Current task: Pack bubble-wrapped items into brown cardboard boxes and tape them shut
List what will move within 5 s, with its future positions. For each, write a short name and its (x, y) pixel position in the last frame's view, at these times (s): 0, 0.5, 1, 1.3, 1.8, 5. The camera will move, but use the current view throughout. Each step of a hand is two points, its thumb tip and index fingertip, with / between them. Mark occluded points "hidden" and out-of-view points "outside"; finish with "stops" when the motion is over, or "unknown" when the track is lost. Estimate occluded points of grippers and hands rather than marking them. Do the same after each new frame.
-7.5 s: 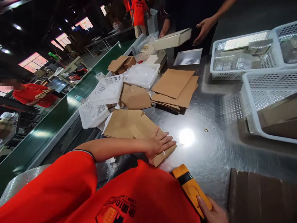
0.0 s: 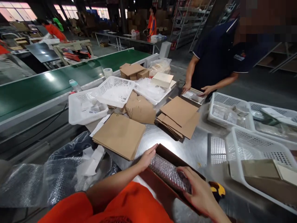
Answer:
brown cardboard box: (173, 180) (174, 181) (174, 183) (173, 182) (175, 184) (192, 211)
large bubble-wrapped item: (170, 173) (174, 174) (170, 175) (165, 175) (163, 178) (164, 180)
right hand: (188, 192)/(177, 170) (190, 191)/(184, 172) (183, 193)/(178, 171) (182, 196)/(172, 173) (166, 189)/(165, 170) outside

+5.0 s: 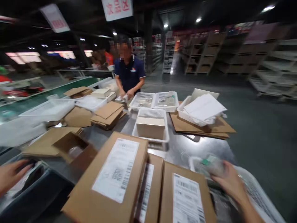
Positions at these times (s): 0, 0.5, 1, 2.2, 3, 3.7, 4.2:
brown cardboard box: (75, 152) (77, 149) (87, 153) (89, 152) (89, 152) (90, 152) (90, 155)
small bubble-wrapped item with green patch: (213, 167) (138, 153) (73, 140) (85, 147) (80, 145) stops

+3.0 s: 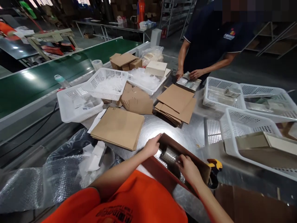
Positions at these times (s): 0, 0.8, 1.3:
left hand: (158, 144)/(162, 133) (166, 151)/(162, 133) (164, 154)/(163, 131)

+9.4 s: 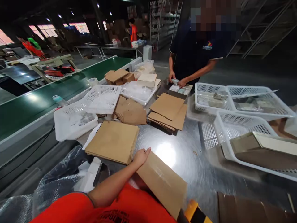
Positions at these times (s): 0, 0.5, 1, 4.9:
brown cardboard box: (160, 183) (148, 161) (145, 161) hidden
left hand: (149, 148)/(147, 154) (140, 133)/(138, 139) (170, 171)/(167, 157) unknown

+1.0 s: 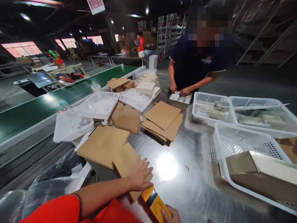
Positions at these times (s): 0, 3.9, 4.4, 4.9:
brown cardboard box: (131, 170) hidden hidden (147, 192)

